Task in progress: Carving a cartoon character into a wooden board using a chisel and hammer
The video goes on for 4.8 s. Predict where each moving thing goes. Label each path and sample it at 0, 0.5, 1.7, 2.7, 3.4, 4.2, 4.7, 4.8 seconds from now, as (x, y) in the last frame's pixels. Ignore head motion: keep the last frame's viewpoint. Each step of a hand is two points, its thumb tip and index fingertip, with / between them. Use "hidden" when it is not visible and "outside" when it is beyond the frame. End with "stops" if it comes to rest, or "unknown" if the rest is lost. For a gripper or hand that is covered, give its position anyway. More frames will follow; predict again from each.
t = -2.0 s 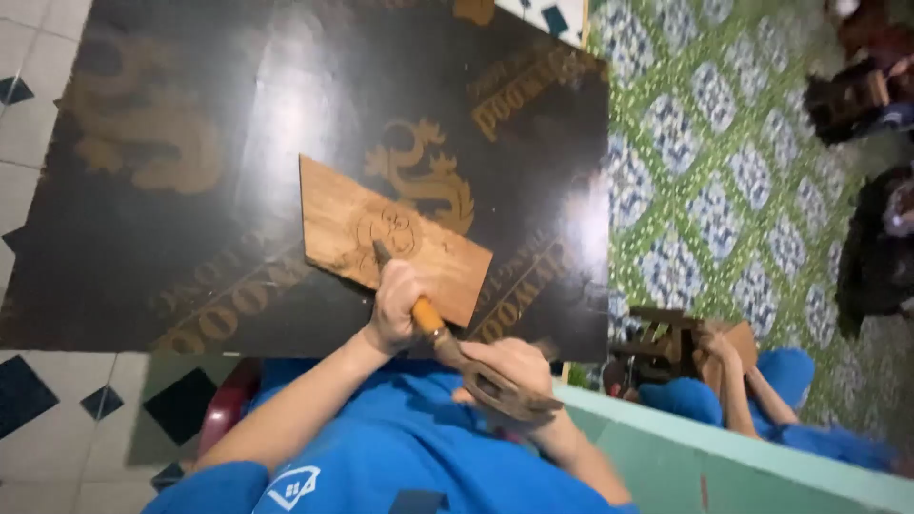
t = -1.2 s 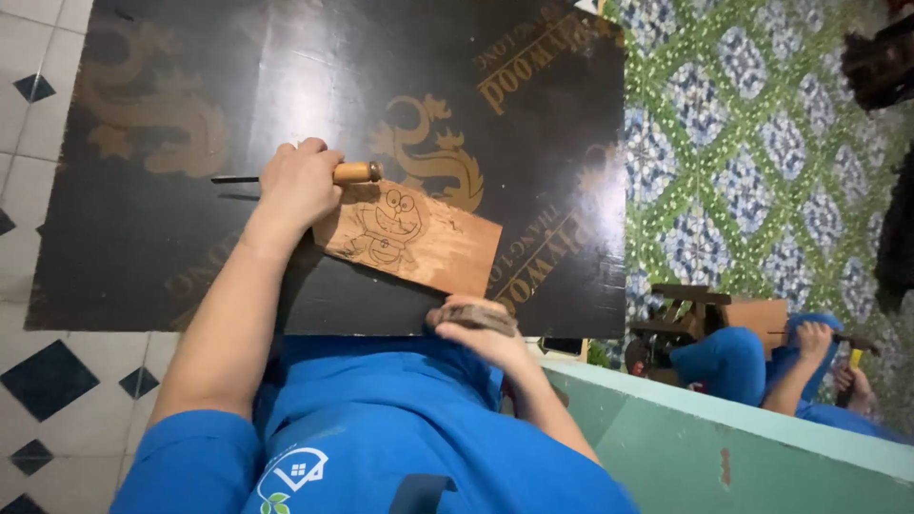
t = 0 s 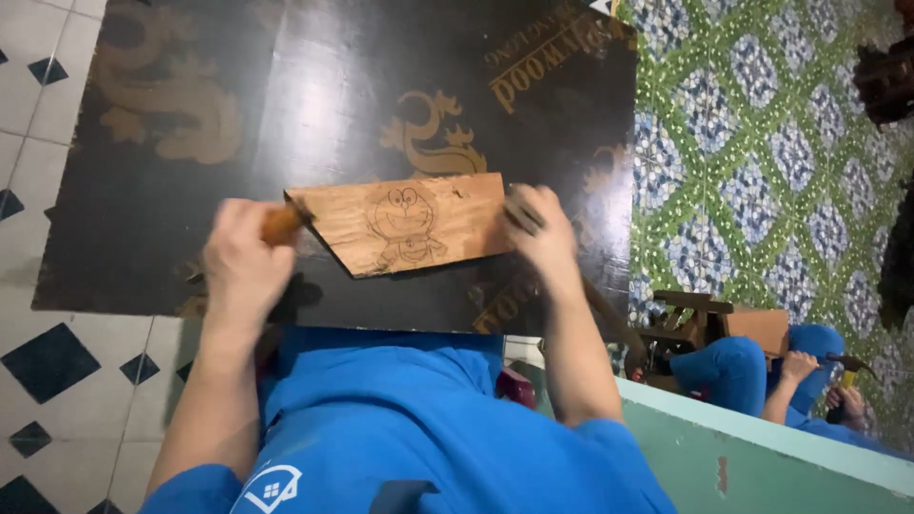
chisel with orange wooden handle: (269, 233) (377, 166) (367, 292) (308, 184) (320, 188) (349, 242) (361, 253) (359, 255)
claw hammer: (531, 228) (539, 302) (472, 219) (514, 305) (512, 299) (499, 299) (491, 287) (493, 283)
left hand: (279, 246)/(281, 218) (410, 173)/(414, 153) (390, 302)/(387, 287) (289, 175)/(285, 166) (339, 166)/(307, 164) (371, 232)/(343, 228) (390, 246)/(359, 245) (388, 247)/(359, 249)
right hand: (491, 223)/(510, 188) (503, 297)/(513, 269) (438, 211)/(440, 199) (484, 305)/(487, 271) (486, 302)/(490, 270) (474, 308)/(476, 279) (464, 297)/(468, 265) (468, 292)/(472, 262)

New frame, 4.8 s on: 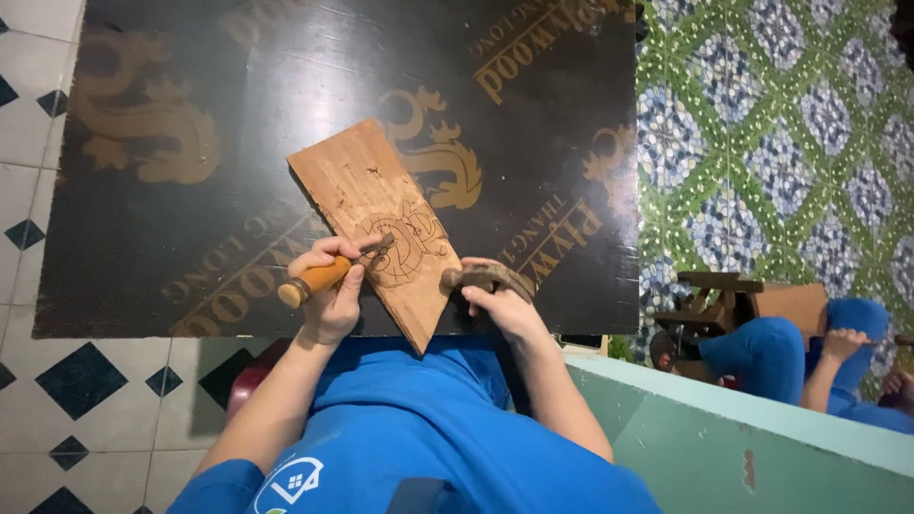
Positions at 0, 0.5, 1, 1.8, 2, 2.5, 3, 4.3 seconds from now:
wooden board with cartoon drawing: (378, 226) (378, 226) (378, 226) (376, 217) (376, 215) (402, 210) (394, 227) (394, 227)
chisel with orange wooden handle: (333, 270) (348, 279) (369, 278) (340, 244) (339, 245) (382, 252) (406, 263) (401, 270)
claw hammer: (488, 283) (483, 301) (444, 373) (438, 345) (425, 342) (487, 320) (504, 400) (459, 373)
left hand: (363, 259)/(332, 264) (376, 266)/(348, 268) (390, 272)/(385, 275) (368, 235)/(342, 230) (368, 235)/(340, 229) (405, 234)/(383, 236) (426, 253)/(410, 253) (417, 263)/(400, 263)
right hand: (462, 294)/(465, 263) (435, 299)/(440, 273) (367, 360)/(378, 342) (373, 380)/(379, 351) (349, 368)/(364, 344) (434, 324)/(436, 305) (462, 402)/(473, 367) (383, 363)/(385, 341)

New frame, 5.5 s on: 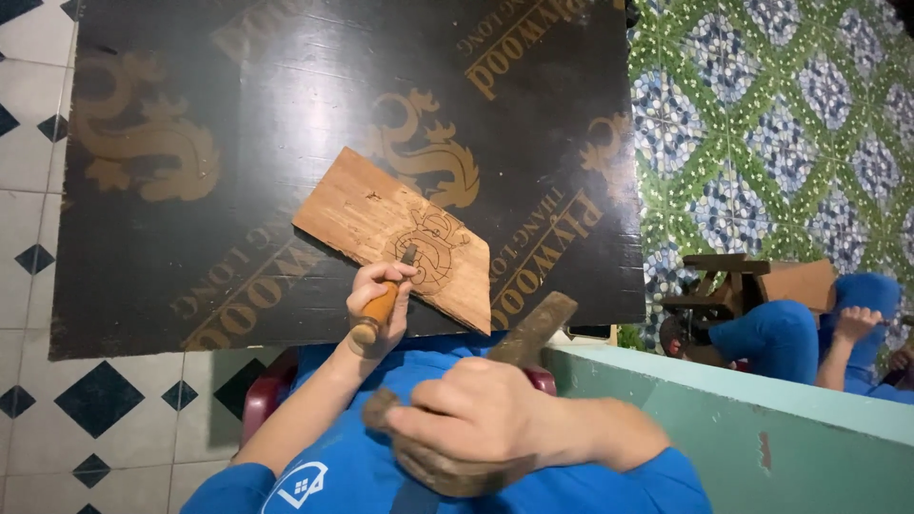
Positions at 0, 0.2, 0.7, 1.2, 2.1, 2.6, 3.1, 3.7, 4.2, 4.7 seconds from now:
chisel with orange wooden handle: (386, 297) (386, 299) (387, 297) (355, 277) hidden hidden hidden (342, 266) (316, 247) (326, 254)
claw hammer: (464, 421) (456, 400) (452, 391) (536, 328) (374, 252) (350, 237) (378, 238) (516, 306) (463, 328) (488, 325)
left hand: (404, 288)/(385, 291) (405, 287)/(389, 292) (405, 288)/(388, 292) (376, 266)/(348, 271) (373, 254)/(348, 256) (362, 253)/(344, 253) (375, 254)/(362, 253) (377, 256)/(344, 255) (349, 242)/(320, 234) (356, 250)/(327, 242)
right hand: (399, 436)/(395, 414) (382, 410)/(376, 383) (377, 381)/(380, 358) (496, 334)/(496, 297) (291, 291)/(305, 272) (265, 280)/(294, 266) (319, 268)/(318, 261) (496, 310)/(506, 343) (433, 346)/(439, 325) (459, 339)/(464, 322)

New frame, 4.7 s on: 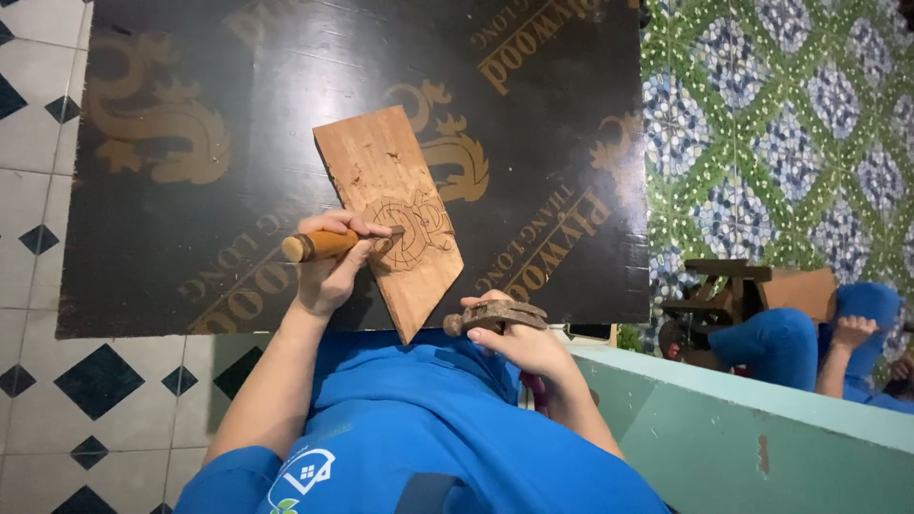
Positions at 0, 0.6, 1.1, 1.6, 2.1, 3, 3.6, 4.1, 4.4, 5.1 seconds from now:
wooden board with cartoon drawing: (390, 214) (390, 214) (390, 214) (390, 214) (390, 214) (415, 229) stops
chisel with orange wooden handle: (338, 241) (352, 242) (331, 252) (310, 262) (290, 272) (329, 313) (305, 206) (369, 308) (429, 292) (449, 278)
claw hammer: (496, 318) (473, 255) (394, 250) (408, 234) (461, 146) (488, 157) (538, 271) (533, 288) (531, 301) (563, 355)
left hand: (368, 239)/(340, 230) (385, 241)/(359, 233) (378, 236)/(360, 228) (364, 233)/(363, 228) (337, 271)/(320, 266) (359, 316)/(361, 286) (307, 224)/(309, 192) (407, 291)/(379, 300) (452, 301)/(458, 304) (459, 272)/(467, 266)
right hand: (467, 331)/(472, 314) (422, 282)/(418, 238) (332, 287)/(322, 259) (330, 214)/(338, 198) (414, 175)/(438, 170) (445, 182)/(466, 175) (498, 277)/(515, 244) (494, 295)/(500, 266) (494, 311)/(498, 276) (520, 355)/(533, 312)

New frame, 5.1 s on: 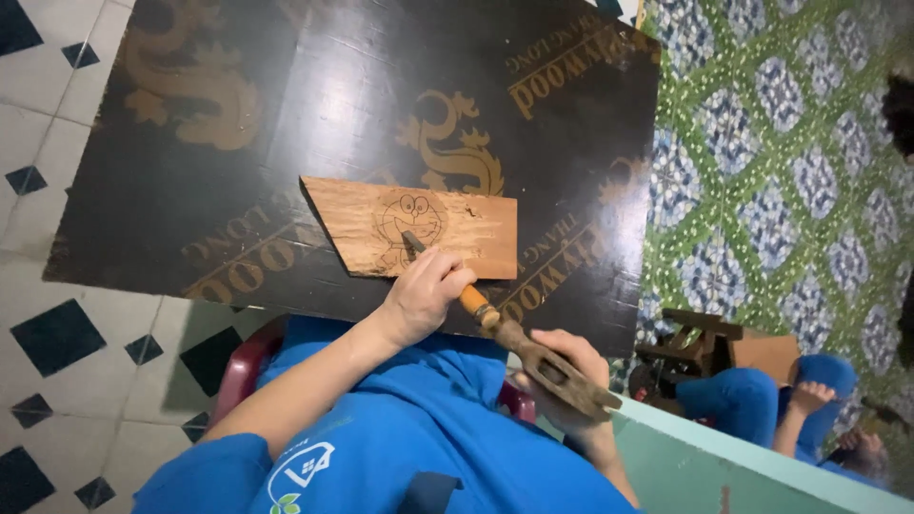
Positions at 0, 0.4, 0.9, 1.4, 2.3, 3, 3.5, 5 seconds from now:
chisel with orange wooden handle: (454, 283) (457, 275) (400, 180) (397, 174) (411, 188) (419, 194) (413, 202) (405, 171)
claw hammer: (557, 374) (552, 363) (596, 271) (594, 273) (584, 263) (537, 200) (529, 167) (531, 156)
left hand: (465, 279)/(473, 273) (464, 269)/(475, 262) (420, 193)/(418, 178) (417, 195)/(416, 176) (425, 205)/(420, 189) (431, 214)/(423, 199) (429, 212)/(421, 205) (420, 189)/(417, 179)
right hand: (514, 368)/(533, 328) (512, 348)/(523, 313) (556, 284)/(570, 246) (551, 278)/(564, 238) (537, 272)/(551, 234) (471, 225)/(488, 167) (424, 188)/(459, 175) (464, 169)/(491, 153)

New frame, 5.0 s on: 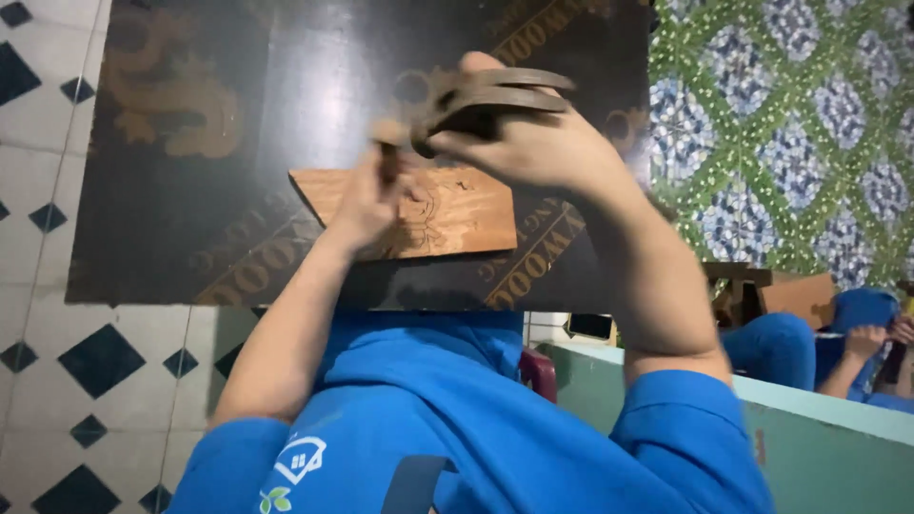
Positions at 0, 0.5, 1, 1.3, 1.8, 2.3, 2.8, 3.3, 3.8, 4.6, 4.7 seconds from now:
chisel with orange wooden handle: (388, 154) (331, 150) (440, 278) (442, 273) (451, 264) (450, 265) (441, 274) (443, 271) (452, 263) (435, 273) (435, 274)
claw hammer: (503, 117) (570, 237) (551, 277) (557, 283) (561, 320) (548, 322) (544, 324) (545, 325) (554, 336) (554, 317) (551, 317)
left hand: (406, 170)/(402, 161) (356, 148)/(346, 140) (459, 295)/(456, 283) (462, 292)/(457, 279) (467, 274)/(464, 268) (465, 274)/(465, 272) (462, 290)/(455, 287) (463, 285)/(459, 282) (464, 264)/(471, 263) (458, 288)/(443, 293) (458, 287)/(443, 291)
right hand: (436, 140)/(464, 120) (548, 226)/(543, 208) (525, 273)/(534, 250) (532, 284)/(540, 259) (531, 322)/(543, 288) (521, 326)/(531, 296) (516, 327)/(526, 300) (518, 328)/(527, 301) (515, 333)/(533, 299) (530, 310)/(542, 289) (528, 312)/(541, 289)

